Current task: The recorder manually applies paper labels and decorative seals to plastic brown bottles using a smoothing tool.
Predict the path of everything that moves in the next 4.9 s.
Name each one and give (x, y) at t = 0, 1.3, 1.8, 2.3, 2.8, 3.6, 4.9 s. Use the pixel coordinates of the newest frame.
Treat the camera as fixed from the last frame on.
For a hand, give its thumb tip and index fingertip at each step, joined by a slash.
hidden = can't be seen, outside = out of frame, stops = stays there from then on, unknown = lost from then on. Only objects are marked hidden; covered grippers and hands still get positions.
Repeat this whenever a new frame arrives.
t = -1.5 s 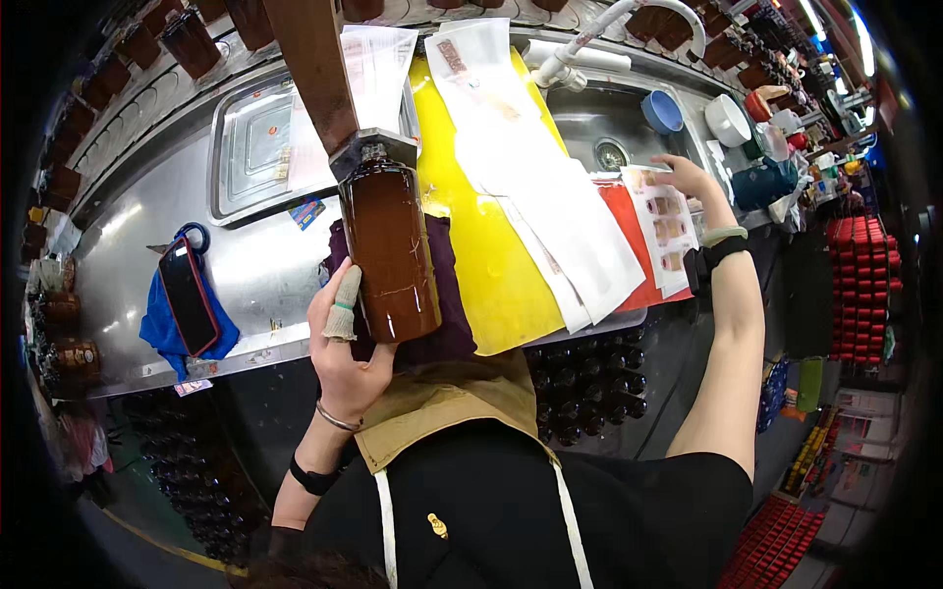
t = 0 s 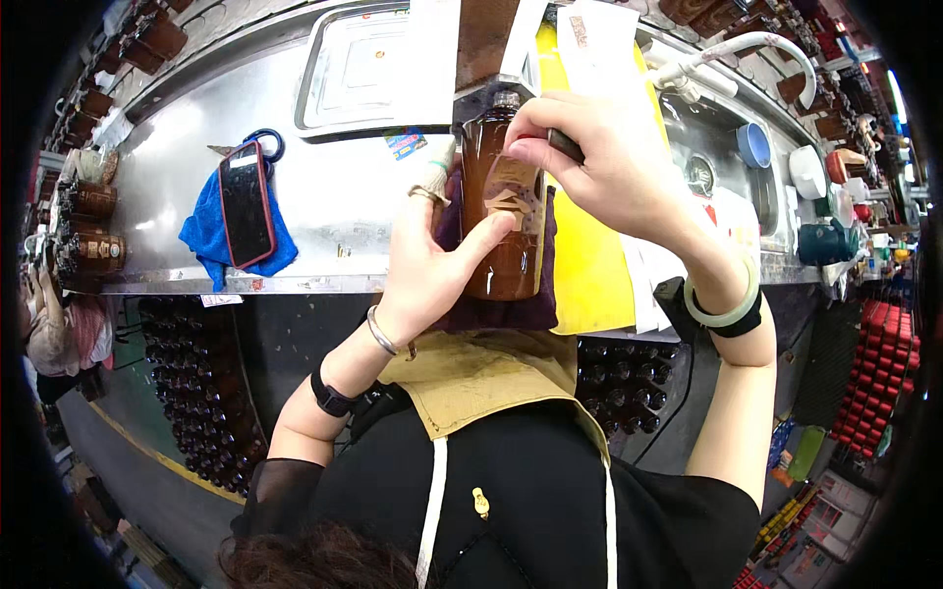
dark green squeegee card: (564, 144) (578, 203) (571, 206) (571, 203) (574, 204) (573, 202) (501, 143)
left hand: (506, 225)/(463, 150) (483, 188)/(460, 144) (487, 188)/(461, 143) (483, 186)/(462, 143) (480, 180)/(470, 143) (488, 185)/(465, 145) (517, 202)/(470, 149)
right hand: (524, 147)/(524, 136) (534, 181)/(547, 145) (519, 192)/(544, 149) (520, 188)/(543, 148) (520, 189)/(544, 147) (518, 188)/(543, 146) (522, 133)/(495, 107)

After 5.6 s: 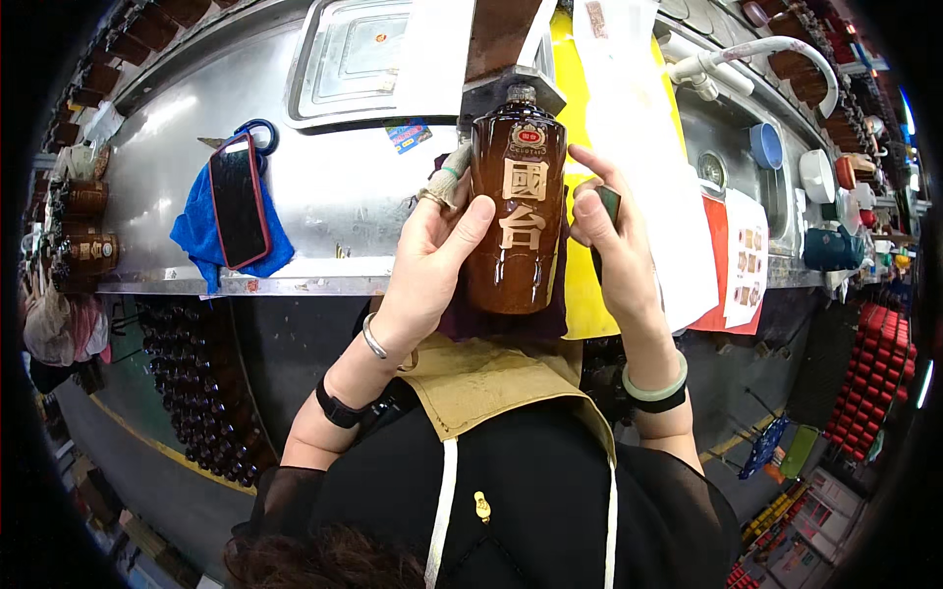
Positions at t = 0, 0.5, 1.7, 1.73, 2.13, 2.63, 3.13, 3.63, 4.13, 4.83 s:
dark green squeegee card: (606, 211) (589, 219) (520, 171) (519, 172) (594, 214) (587, 183) (516, 188) (458, 322) (470, 223) (491, 270)
gold Chinese character decal: (523, 191) (522, 191) (521, 194) (522, 194) (522, 187) (521, 188) (520, 180) (520, 180) (528, 147) (522, 191)
left hand: (482, 198)/(475, 152) (503, 213)/(477, 154) (527, 234)/(477, 159) (522, 234)/(472, 158) (516, 330)/(501, 215) (488, 288)/(502, 218) (474, 321)/(438, 190) (376, 278)/(392, 168) (460, 272)/(457, 206) (422, 255)/(443, 146)
right hand: (567, 194)/(572, 155) (531, 220)/(556, 164) (562, 189)/(550, 166) (560, 206)/(548, 182) (588, 221)/(609, 185) (589, 182)/(609, 165) (546, 235)/(523, 224) (501, 314)/(471, 299) (505, 207)/(485, 183) (535, 283)/(497, 281)

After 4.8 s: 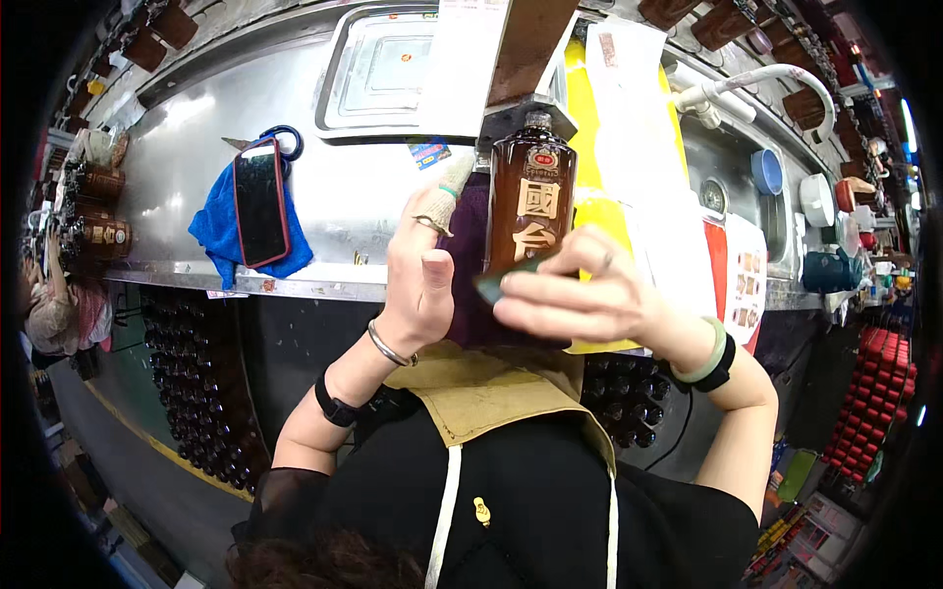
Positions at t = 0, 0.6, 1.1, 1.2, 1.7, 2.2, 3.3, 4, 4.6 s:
dark green squeegee card: (504, 281) (614, 197) (608, 210) (595, 219) (614, 176) (654, 95) hidden (721, 262) (613, 283)
decorative band decal with green seal: hidden hidden hidden hidden hidden hidden (679, 181) (582, 281) (529, 279)
left hand: (445, 261)/(464, 165) (552, 238)/(528, 149) (540, 238)/(516, 152) (535, 243)/(508, 156) (502, 304)/(519, 243) (503, 323)/(461, 224) (431, 251)/(447, 185) (485, 193)/(592, 204) (486, 269)/(480, 232)
right hand: (544, 295)/(510, 291) (627, 182)/(634, 165) (612, 199)/(625, 188) (601, 207)/(614, 192) (626, 171)/(637, 146) (654, 97)/(655, 80) (682, 173)/(685, 188) (633, 268)/(633, 254) (563, 283)/(574, 282)

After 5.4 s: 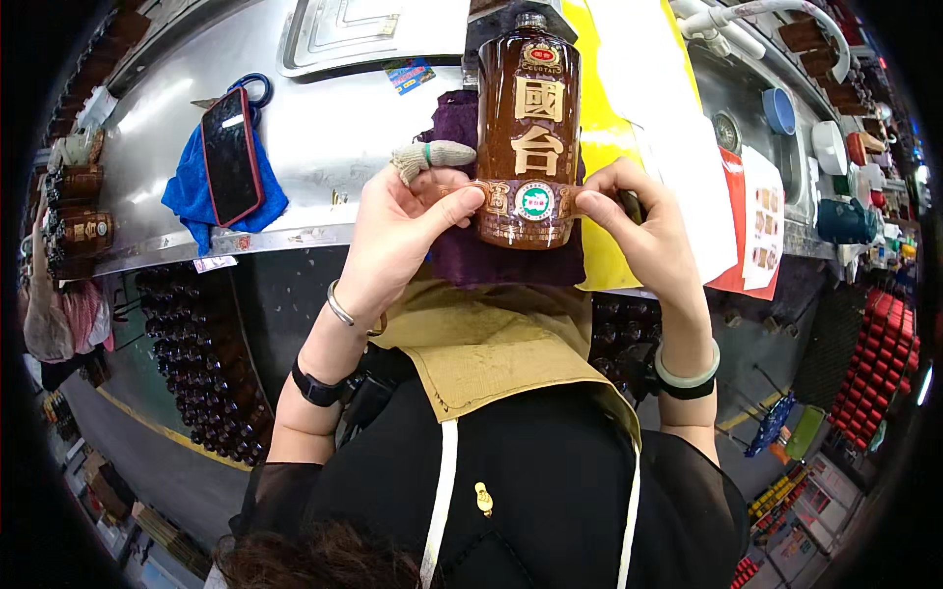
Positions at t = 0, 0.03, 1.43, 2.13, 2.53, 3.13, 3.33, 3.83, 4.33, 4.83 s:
dark green squeegee card: (629, 206) (629, 206) (629, 207) (604, 238) (608, 239) (615, 241) (609, 219) (602, 222) (616, 196) (607, 210)
gold Chinese character decal: (538, 113) (538, 113) (538, 113) (538, 113) (557, 108) (492, 111) (485, 108) stops
decorative band decal with green seal: (532, 200) (532, 200) (531, 203) (529, 204) (552, 200) (500, 200) (504, 199) (519, 205) (511, 204) (510, 203)
left hand: (473, 194)/(463, 159) (473, 194)/(463, 161) (473, 194)/(460, 155) (440, 184)/(413, 136) (523, 287)/(482, 180) (502, 242)/(467, 156) (507, 230)/(475, 144) (500, 240)/(498, 194) (534, 252)/(556, 197) (497, 228)/(465, 136)
right hand: (577, 200)/(583, 200) (577, 200)/(582, 200) (573, 203)/(584, 203) (526, 265)/(593, 139) (534, 237)/(586, 143) (528, 248)/(576, 139) (540, 215)/(581, 141) (540, 211)/(563, 155) (632, 184)/(627, 149) (612, 190)/(613, 165)

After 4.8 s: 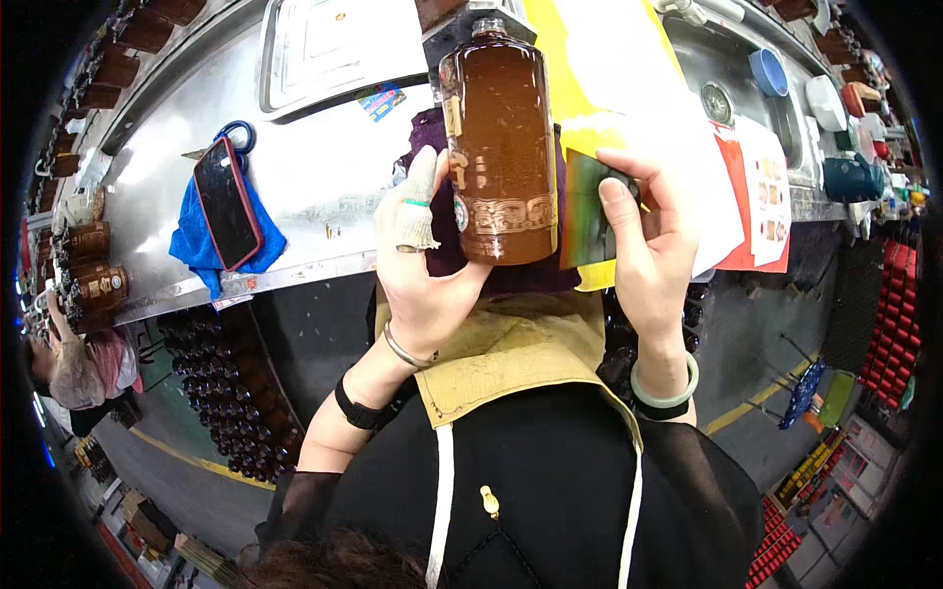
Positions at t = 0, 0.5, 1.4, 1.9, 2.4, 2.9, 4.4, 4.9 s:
dark green squeegee card: (592, 209) (599, 212) (521, 298) (608, 234) (596, 230) (567, 287) (506, 243) (579, 203)
gold Chinese character decal: (454, 130) (481, 125) (504, 119) hidden hidden hidden hidden hidden
decorative band decal with green seal: (494, 215) (492, 213) (511, 210) (523, 209) (521, 209) (525, 216) stops
left hand: (487, 240)/(437, 156) (533, 238)/(447, 138) (482, 238)/(447, 160) (506, 252)/(442, 156) (527, 208)/(445, 132) (521, 211)/(454, 132) (502, 236)/(446, 165) (499, 216)/(449, 135)
right hand: (596, 187)/(593, 161) (608, 199)/(606, 178) (560, 302)/(546, 290) (612, 238)/(622, 228) (602, 203)/(595, 173) (531, 267)/(556, 202) (544, 299)/(508, 275) (599, 223)/(591, 204)

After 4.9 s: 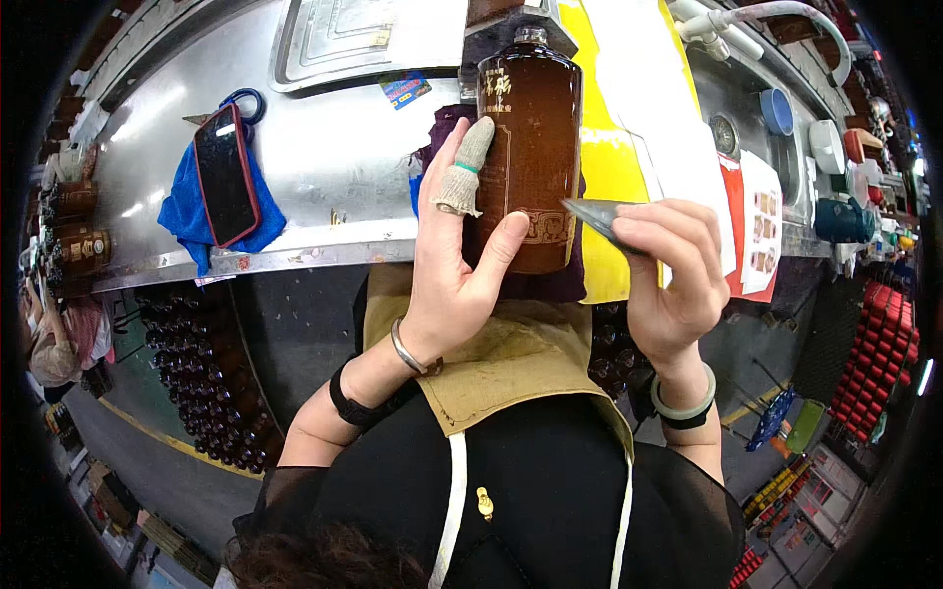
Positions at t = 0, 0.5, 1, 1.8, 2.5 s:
dark green squeegee card: (601, 221) (500, 290) (560, 188) (633, 237) hidden
decorative band decal with green seal: (545, 227) (546, 226) (534, 225) (526, 223) (526, 223)
left hand: (517, 222)/(479, 135) (480, 231)/(473, 135) (503, 244)/(475, 171) (247, 152)/(189, 153) (239, 198)/(175, 206)
right hand: (615, 242)/(615, 224) (547, 293)/(524, 270) (569, 222)/(561, 199) (628, 243)/(650, 224) outside

